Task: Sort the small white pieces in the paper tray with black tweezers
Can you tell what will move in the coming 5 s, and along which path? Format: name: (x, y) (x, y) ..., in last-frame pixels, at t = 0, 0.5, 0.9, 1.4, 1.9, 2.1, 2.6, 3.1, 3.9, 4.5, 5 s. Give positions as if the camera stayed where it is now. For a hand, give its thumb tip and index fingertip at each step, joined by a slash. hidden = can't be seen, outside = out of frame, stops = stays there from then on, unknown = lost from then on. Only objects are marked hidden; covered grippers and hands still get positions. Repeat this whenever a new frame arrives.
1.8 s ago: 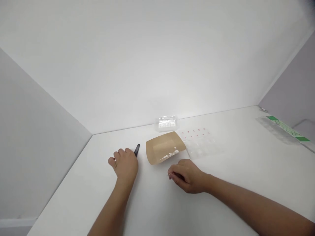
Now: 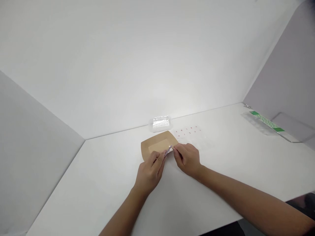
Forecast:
right hand: (175, 149)/(176, 155) (172, 150)/(175, 157) (172, 152)/(174, 158) (174, 150)/(176, 157) (173, 151)/(175, 158) (172, 152)/(174, 158) (173, 151)/(175, 157) (175, 149)/(176, 156) (174, 154)/(175, 159) (171, 155)/(174, 162) (176, 152)/(175, 156)

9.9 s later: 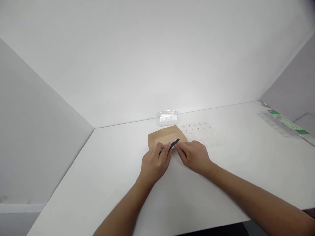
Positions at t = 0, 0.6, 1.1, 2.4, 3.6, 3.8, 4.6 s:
black tweezers: (169, 147) (169, 146) (167, 145) (161, 143) (158, 144) (159, 143) (164, 148)
left hand: (168, 151)/(171, 143) (168, 150)/(170, 143) (166, 148)/(167, 141) (161, 145)/(161, 140) (158, 145)/(159, 140) (159, 145)/(159, 140) (165, 151)/(169, 141)
right hand: (179, 145)/(182, 152) (180, 144)/(183, 150) (182, 141)/(185, 147) (176, 157)/(177, 160) (177, 158)/(177, 161) (176, 156)/(175, 159) (180, 145)/(186, 152)

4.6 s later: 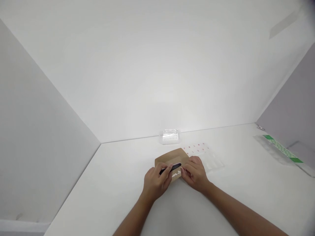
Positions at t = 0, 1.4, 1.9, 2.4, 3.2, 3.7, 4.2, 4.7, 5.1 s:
right hand: (183, 168)/(188, 175) (185, 172)/(193, 180) (185, 175)/(193, 182) (184, 168)/(187, 174) (180, 169)/(184, 176) (178, 169)/(182, 176) (180, 166)/(184, 173) (179, 167)/(183, 174) (179, 167)/(183, 175)

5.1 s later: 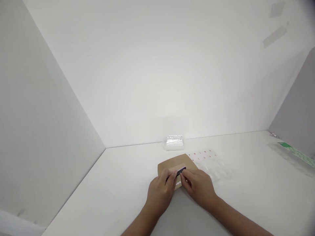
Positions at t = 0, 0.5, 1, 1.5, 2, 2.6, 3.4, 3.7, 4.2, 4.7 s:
right hand: (184, 174)/(189, 183) (184, 174)/(189, 184) (186, 170)/(191, 180) (188, 168)/(193, 179) (187, 170)/(192, 180) (183, 175)/(188, 184) (188, 170)/(194, 179) (189, 169)/(195, 179) (191, 168)/(198, 178) (190, 169)/(195, 179)

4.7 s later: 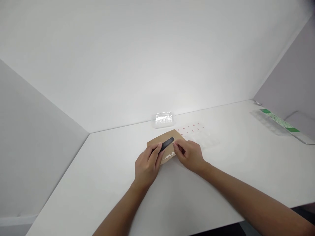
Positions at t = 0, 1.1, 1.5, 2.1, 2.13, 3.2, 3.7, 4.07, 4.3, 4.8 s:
left hand: (161, 152)/(162, 145) (161, 154)/(163, 148) (160, 154)/(162, 150) (160, 154)/(163, 152) (160, 154)/(163, 152) (162, 154)/(163, 148) (162, 153)/(154, 142) (162, 154)/(156, 144) (162, 154)/(158, 146) (162, 154)/(154, 146)

